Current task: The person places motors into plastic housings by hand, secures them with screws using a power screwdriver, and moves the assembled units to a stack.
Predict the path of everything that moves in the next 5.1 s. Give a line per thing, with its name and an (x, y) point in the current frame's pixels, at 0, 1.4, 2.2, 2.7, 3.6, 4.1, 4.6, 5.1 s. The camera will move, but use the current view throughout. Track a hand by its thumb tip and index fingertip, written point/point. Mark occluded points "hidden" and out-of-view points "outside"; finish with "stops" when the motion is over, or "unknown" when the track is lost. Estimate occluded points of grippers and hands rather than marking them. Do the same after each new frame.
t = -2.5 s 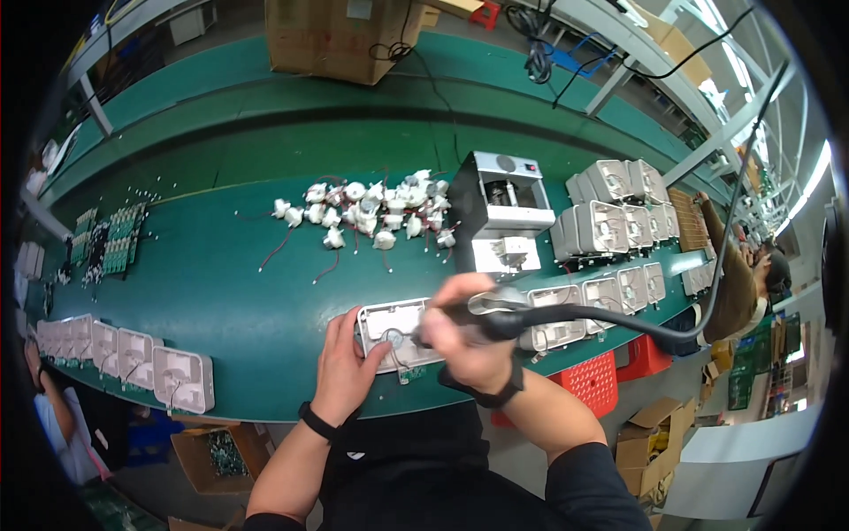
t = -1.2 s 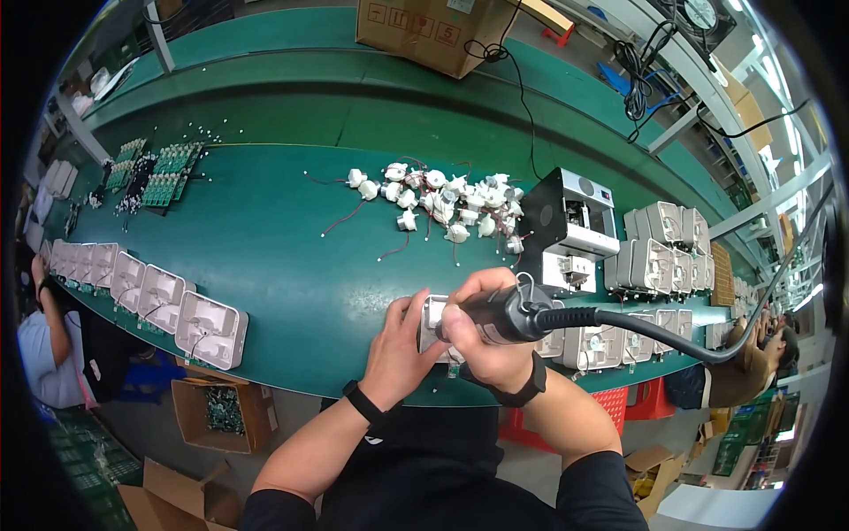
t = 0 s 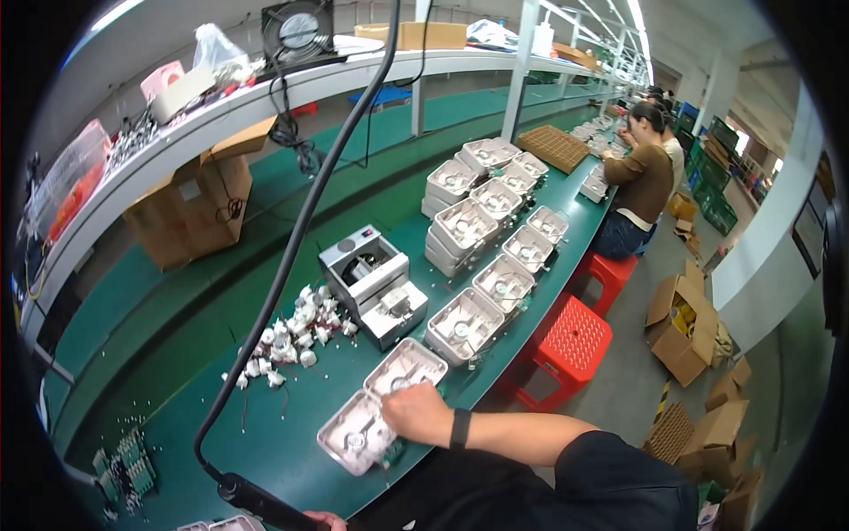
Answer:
black power screwdriver: (268, 506) (305, 459) (307, 443) (342, 433) (457, 319) (414, 382) (470, 314) (490, 298)
white plastic housing: (357, 433) (535, 226) (554, 210) (576, 187) hidden hidden (563, 193) (563, 193)
white plastic housing: (406, 370) (554, 200) (571, 188) (591, 173) hidden hidden (576, 178) (576, 178)
stack of white plastic housings: (466, 325) (466, 325) (495, 290) (528, 242) stops
stack of white plastic housings: (504, 284) (504, 284) (525, 253) (554, 216) stops
white plastic housing: outside outside outside outside outside (358, 466) (419, 391) (426, 373)
white plastic housing: outside outside outside outside outside (306, 492) (367, 430) (377, 412)
white plastic housing: outside outside outside outside outside (266, 515) (317, 468) (325, 457)
white plastic housing: outside outside outside outside outside (227, 526) (261, 491) (271, 486)
left hand: (340, 522)/(328, 517) (365, 483)/(350, 480) (371, 483)/(358, 480) (399, 474)/(384, 468) (300, 468)/(280, 476) outside (297, 500)/(294, 506) (314, 483)/(310, 491)
right hand: (384, 409)/(398, 410) (511, 305)/(513, 303) (461, 354)/(462, 321) (497, 294)/(498, 267) (456, 314)/(443, 314) (409, 396)/(396, 379) (455, 316)/(456, 304) (469, 298)/(474, 285)

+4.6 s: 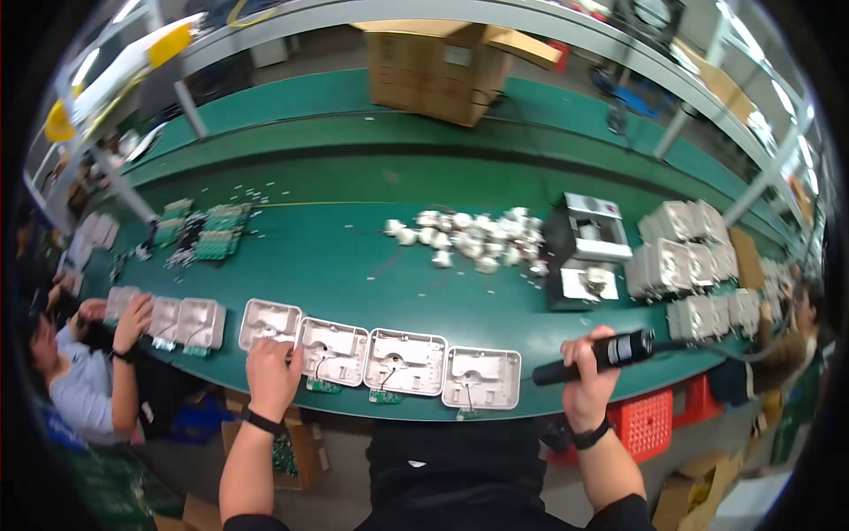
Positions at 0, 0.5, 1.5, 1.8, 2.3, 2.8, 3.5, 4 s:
black power screwdriver: (594, 357) (623, 365) (586, 317) (590, 311) stops
white plastic housing: (482, 378) (511, 374) stops
white plastic housing: (406, 362) (436, 360) (444, 364) stops
white plastic housing: (333, 352) (354, 352) (365, 358) stops
white plastic housing: (269, 327) (287, 331) (301, 346) stops
small white motor with wires: hidden hidden hidden hidden hidden hidden (434, 343) (424, 402)
small white motor with wires: hidden hidden hidden hidden hidden hidden (366, 364) (411, 396)
small white motor with wires: hidden hidden hidden hidden hidden hidden (364, 432) (413, 443)
left hand: (300, 353)/(293, 355) (326, 356)/(316, 357) (353, 244)/(351, 217) (362, 252)/(371, 228) (345, 246)/(349, 229) (371, 253)/(372, 235) (358, 350)/(403, 365) (417, 394)/(447, 408)
right hand: (581, 346)/(593, 335) (607, 346)/(624, 338) (592, 312)/(616, 279) (501, 303)/(516, 278) (371, 273)/(379, 260) (402, 243)/(404, 221) (430, 360)/(438, 321) (420, 416)/(439, 389)

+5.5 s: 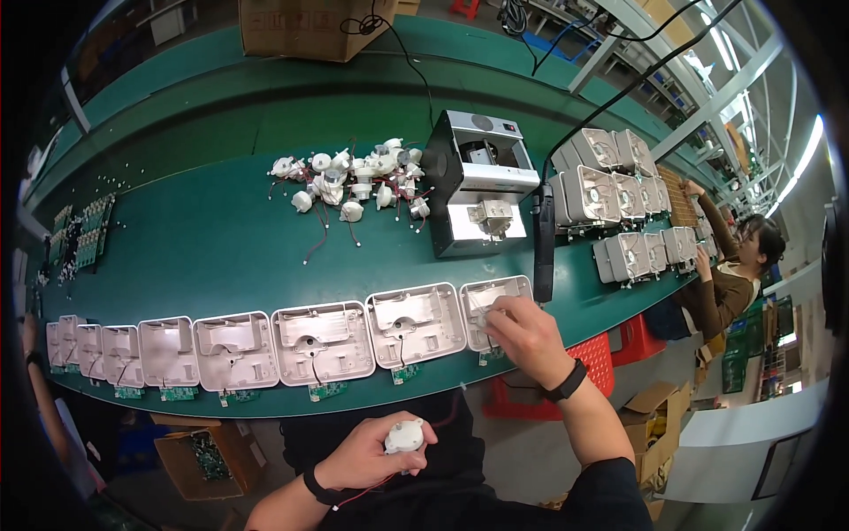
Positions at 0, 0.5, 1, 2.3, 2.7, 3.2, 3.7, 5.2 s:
small white motor with wires: (405, 435) (399, 418) (407, 432) (401, 331) stops
small white motor with wires: hidden hidden hidden (383, 441) (382, 446) (351, 421) (349, 421) (310, 347)
small white motor with wires: hidden (408, 454) hidden (371, 474) (370, 465) (334, 436) (340, 446) (293, 450)
left hand: (421, 461)/(429, 437) (412, 445)/(439, 413) (406, 430)/(424, 416) (372, 422)/(402, 419) (364, 425)/(406, 434) (373, 438)/(355, 392) (323, 412)/(350, 394) (293, 462)/(290, 422)
right hand: (491, 329)/(493, 318) (457, 406)/(456, 377) (425, 439)/(406, 408) (427, 347)/(407, 337) (426, 344)/(407, 333) (400, 435)/(373, 404) (374, 429)/(368, 422) (332, 419)/(303, 396)

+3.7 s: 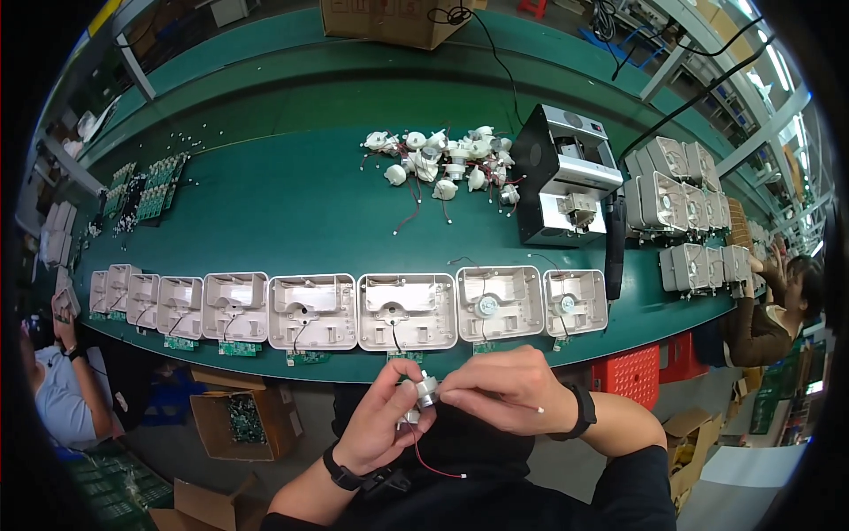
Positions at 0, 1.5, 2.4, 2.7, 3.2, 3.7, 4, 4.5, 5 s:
black power screwdriver: (616, 247) (616, 247) (616, 247) (616, 247) (607, 248) (681, 250) (714, 233) (684, 248) (701, 327)
small white motor with wires: (426, 390) (394, 315) stops
small white motor with wires: (409, 417) (358, 416) (336, 377) (295, 321) (291, 316) (302, 316) (293, 314) (297, 316) hidden
left hand: (398, 381)/(427, 366) (357, 428)/(362, 387) (339, 392)/(331, 367) (296, 335)/(289, 314) (291, 331)/(285, 300) (300, 331)/(299, 302) (290, 333)/(286, 304) (294, 330)/(291, 301) (351, 355)/(345, 315)
right hand: (451, 401)/(448, 392) (411, 386)/(389, 359) (408, 465)/(397, 444) (589, 307)/(596, 272) (625, 224)/(626, 225) (676, 230)/(670, 233) (723, 204)/(717, 201) (680, 213)/(678, 205) (721, 313)/(704, 294)

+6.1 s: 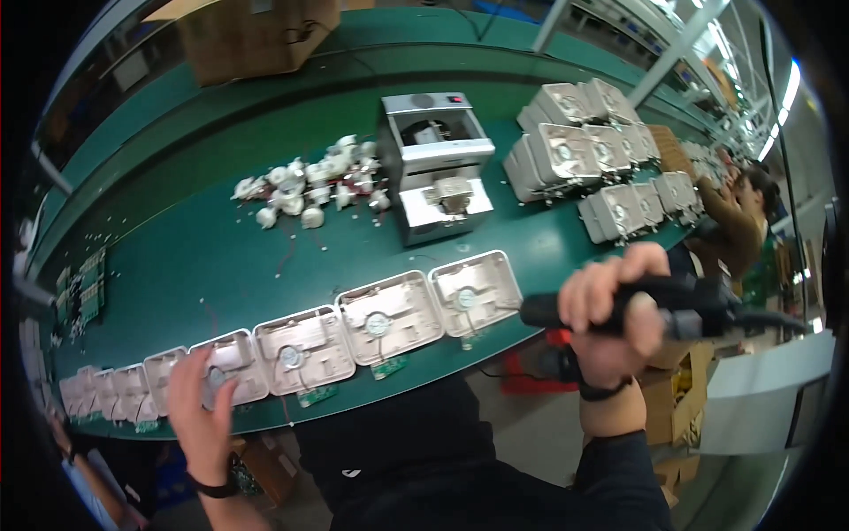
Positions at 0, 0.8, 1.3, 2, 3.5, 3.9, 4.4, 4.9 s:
black power screwdriver: (626, 309) (563, 256) (561, 248) (560, 151) (613, 190) (570, 181) (567, 259) (539, 245)
white plastic housing: (475, 292) (475, 292) (475, 292) (544, 272) (532, 254) stops
white plastic housing: (390, 317) (390, 317) (390, 317) (475, 291) stops
white plastic housing: (304, 349) (304, 349) (304, 349) (389, 321) stops
white plastic housing: (228, 370) (228, 370) (239, 367) (300, 344) stops
small white motor with wires: (216, 377) (221, 373) (226, 372) (286, 351) stops
left hand: (235, 384)/(213, 354) (227, 391)/(218, 342) (234, 390)/(222, 345) (293, 368)/(280, 324) (276, 358)/(248, 331) (279, 357)/(250, 328) stops
right hand: (642, 305)/(632, 270) (528, 253)/(539, 239) (513, 252)/(527, 237) (530, 130)/(535, 124) (577, 171)/(579, 166) (539, 157)/(545, 151) (539, 246)/(547, 229) (508, 238)/(521, 227)

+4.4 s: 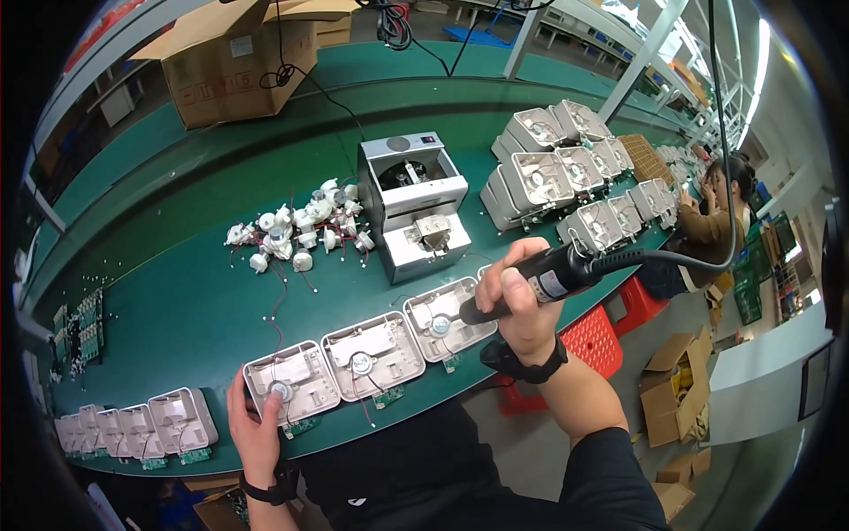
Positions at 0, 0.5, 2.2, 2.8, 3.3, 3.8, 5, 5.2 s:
black power screwdriver: (528, 284) (503, 274) (504, 190) (518, 181) (512, 283) (523, 326) (506, 362) (494, 336)
white plastic housing: (494, 276) (494, 276) (548, 271) (535, 273) (524, 275) stops
white plastic housing: (448, 319) (448, 319) (475, 306) (465, 301) stops
white plastic housing: (373, 356) (373, 356) (409, 346) stops
white plastic housing: (292, 384) (292, 382) (332, 378) (330, 371) stops
small white motor with wires: (280, 392) (278, 389) (315, 381) stops
left hand: (273, 398)/(243, 368) (273, 396)/(243, 368) (317, 407)/(276, 368) (336, 429)/(304, 381) (336, 430)/(309, 378) (330, 428)/(297, 385) (300, 387)/(268, 362) (316, 385)/(282, 355)
right hand: (504, 273)/(511, 256) (476, 269)/(487, 257) (478, 165)/(482, 162) (492, 154)/(493, 150) (486, 274)/(489, 252) (514, 331)/(503, 290) (480, 380)/(488, 325) (464, 344)/(470, 302)

